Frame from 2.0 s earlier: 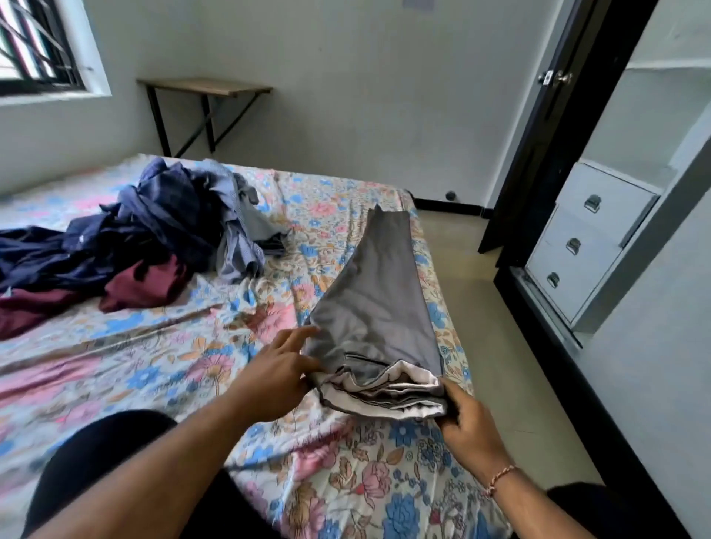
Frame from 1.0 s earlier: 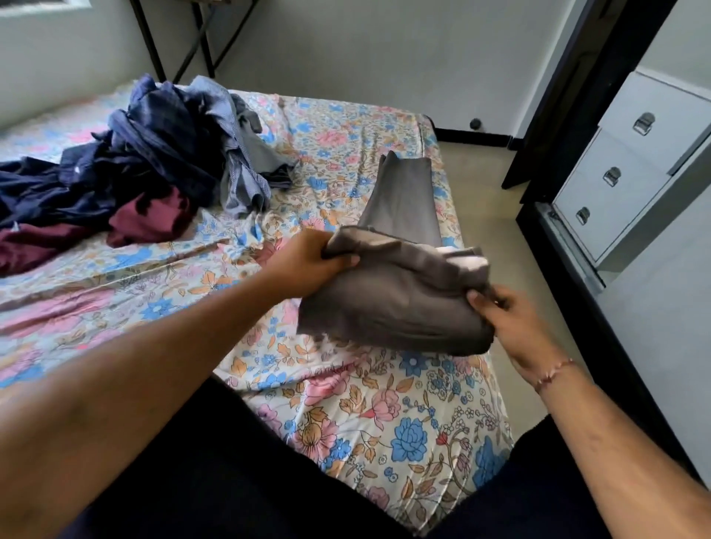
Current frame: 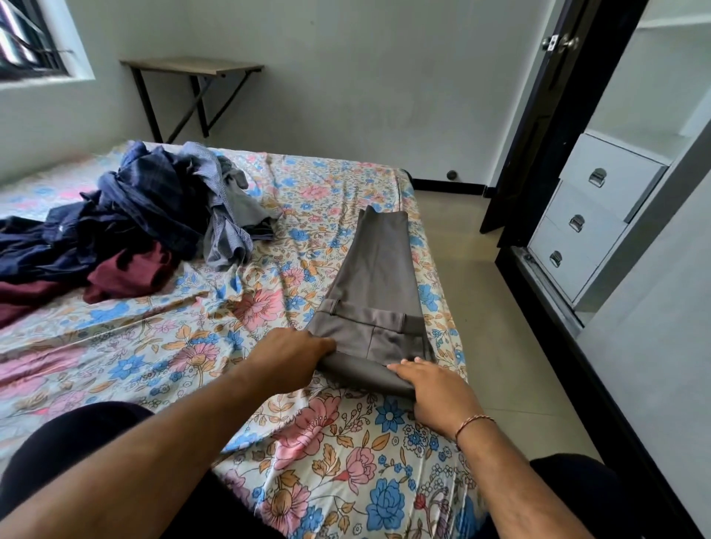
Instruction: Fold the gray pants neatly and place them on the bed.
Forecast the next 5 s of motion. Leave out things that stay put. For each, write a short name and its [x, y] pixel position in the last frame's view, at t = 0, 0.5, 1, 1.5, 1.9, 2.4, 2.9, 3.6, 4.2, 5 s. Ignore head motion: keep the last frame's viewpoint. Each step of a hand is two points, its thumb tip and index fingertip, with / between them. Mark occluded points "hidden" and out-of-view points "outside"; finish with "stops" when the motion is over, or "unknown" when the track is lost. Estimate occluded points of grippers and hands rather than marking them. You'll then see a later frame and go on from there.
gray pants: [375, 302] [372, 364] [374, 322] [374, 332] [368, 360] [376, 362] [372, 254] [380, 179] [374, 80] [353, 377]
left hand: [320, 359]/[332, 348] [264, 427]/[266, 421] [337, 389]/[351, 333] [325, 380]/[327, 371] [325, 323]/[325, 317] [347, 315]/[335, 305] [335, 183]/[333, 167] [324, 74]/[333, 66] outside [285, 385]/[294, 368]
right hand: [420, 394]/[386, 358] [437, 457]/[408, 435] [380, 398]/[377, 333] [410, 404]/[379, 386] [418, 346]/[413, 333] [401, 325]/[412, 320] [409, 200]/[420, 182] [434, 79]/[431, 74] [424, 34]/[434, 11] [409, 401]/[401, 380]

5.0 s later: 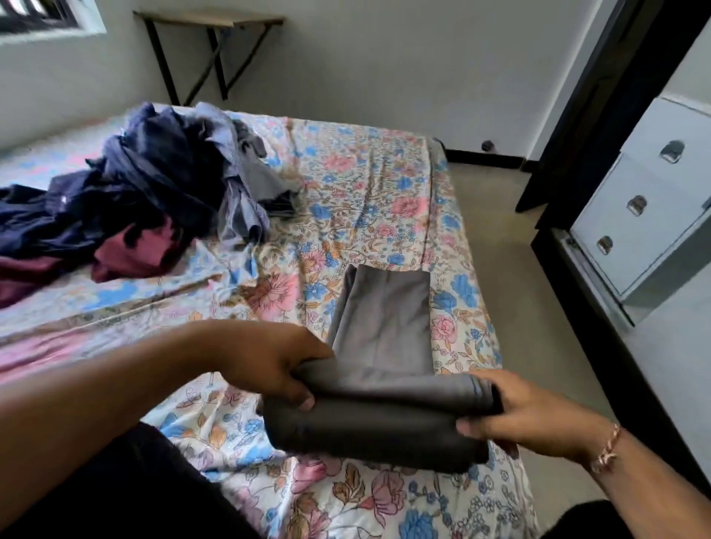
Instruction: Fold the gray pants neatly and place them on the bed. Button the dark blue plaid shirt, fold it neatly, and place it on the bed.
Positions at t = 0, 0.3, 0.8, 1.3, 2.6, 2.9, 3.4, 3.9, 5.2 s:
gray pants: [380, 378] [379, 327] [369, 311] [367, 309] outside outside outside outside hidden
dark blue plaid shirt: [161, 161] [161, 161] [161, 161] [161, 161] [161, 161] [161, 161] [161, 161] [161, 161] [252, 274]
left hand: [307, 402]/[319, 383] [333, 266]/[345, 245] [330, 338]/[331, 327] [367, 319]/[373, 334] outside outside outside [45, 209]/[69, 197] [330, 357]/[319, 355]
right hand: [457, 430]/[445, 401] [445, 282]/[444, 275] [382, 370]/[377, 308] [368, 347]/[372, 323] outside outside outside [182, 231]/[191, 218] [271, 310]/[262, 296]

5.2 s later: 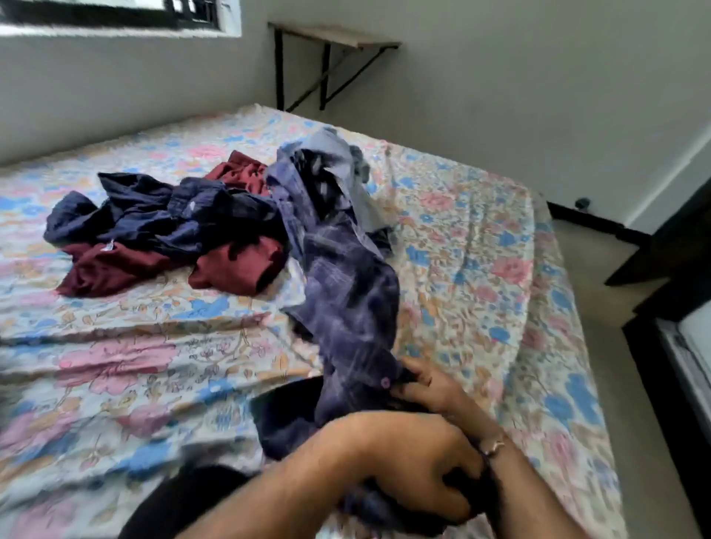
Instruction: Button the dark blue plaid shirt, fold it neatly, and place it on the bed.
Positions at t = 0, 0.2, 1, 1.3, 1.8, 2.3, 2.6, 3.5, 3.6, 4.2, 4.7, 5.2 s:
dark blue plaid shirt: [347, 322] [360, 366] [380, 428] [379, 423] [381, 448] [386, 449] [473, 455] outside outside [556, 274] outside outside
left hand: [458, 492]/[447, 485] [455, 431]/[448, 420] outside [490, 521]/outside outside outside outside unknown
right hand: [381, 391]/[371, 369] [442, 454]/[423, 431] outside outside outside outside outside unknown

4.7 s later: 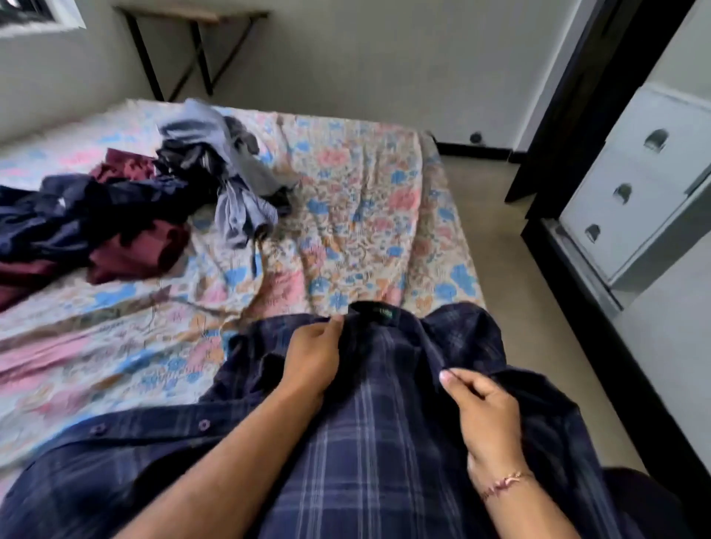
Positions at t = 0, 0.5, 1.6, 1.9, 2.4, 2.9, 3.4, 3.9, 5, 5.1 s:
dark blue plaid shirt: [367, 445] [312, 533] [287, 526] [284, 521] [290, 508] [301, 516] [299, 519] [302, 528] [369, 390] [379, 403]
left hand: [336, 312]/[333, 348] [413, 427]/[411, 420] [374, 396]/[378, 403] [364, 389]/[368, 401] [364, 389]/[368, 402] [390, 410]/[390, 427] [370, 406]/[380, 415] [389, 416]/[389, 431] [344, 205]/[345, 201] [334, 214]/[341, 206]
right hand: [442, 374]/[443, 373] [422, 420]/[424, 413] [384, 408]/[389, 398] [377, 399]/[378, 393] [376, 399]/[371, 389] [388, 418]/[396, 427] [384, 428]/[383, 417] [413, 429]/[403, 434] [463, 208]/[467, 208] [465, 235]/[467, 228]

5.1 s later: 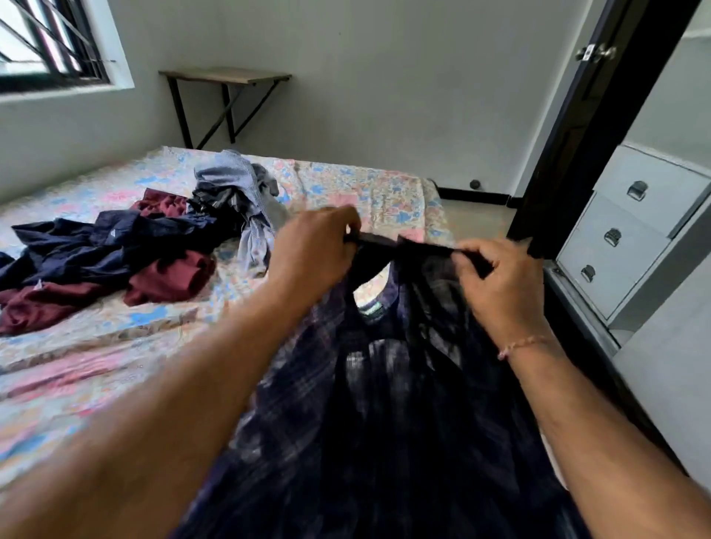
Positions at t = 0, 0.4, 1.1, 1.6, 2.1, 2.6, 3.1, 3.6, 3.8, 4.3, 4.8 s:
dark blue plaid shirt: [383, 406] [344, 494] [347, 512] [359, 537] [354, 538] [357, 531] [348, 536] [348, 537] outside [342, 470] [345, 483]
left hand: [349, 246]/[355, 239] [339, 387]/[353, 370] [382, 405]/[386, 394] [400, 419]/[395, 406] [396, 412]/[393, 409] [397, 409]/[397, 418] [393, 412]/[394, 421] [416, 429]/[411, 424] [375, 427]/[384, 415] [331, 315]/[341, 314] [338, 362]/[347, 345]
right hand: [456, 264]/[457, 259] [409, 426]/[414, 439] [409, 423]/[411, 430] [403, 428]/[408, 423] [407, 427]/[408, 419] [406, 426]/[407, 409] [399, 431]/[395, 413] [422, 408]/[413, 409] [411, 414]/[406, 424] [425, 352]/[427, 358] [419, 381]/[426, 392]

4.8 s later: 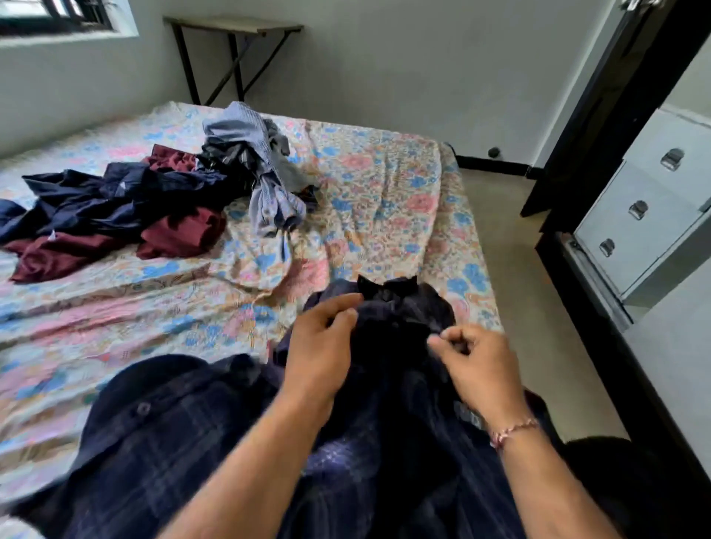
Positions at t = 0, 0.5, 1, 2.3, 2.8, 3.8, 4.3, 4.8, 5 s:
dark blue plaid shirt: [355, 433] [364, 469] [363, 479] [363, 479] [364, 475] [370, 480] [371, 469] [388, 355] [375, 409]
left hand: [351, 318]/[362, 302] [403, 384]/[413, 371] [406, 376]/[405, 382] [402, 373]/[403, 384] [405, 381]/[409, 395] [399, 372]/[407, 393] [362, 386]/[351, 384] [376, 188]/[363, 194] [403, 303]/[382, 317]
right hand: [432, 342]/[439, 352] [412, 389]/[418, 384] [418, 387]/[422, 377] [424, 389]/[419, 380] [408, 394]/[406, 376] [412, 380]/[411, 375] [426, 404]/[435, 413] [473, 204]/[489, 226] [452, 297]/[455, 308]

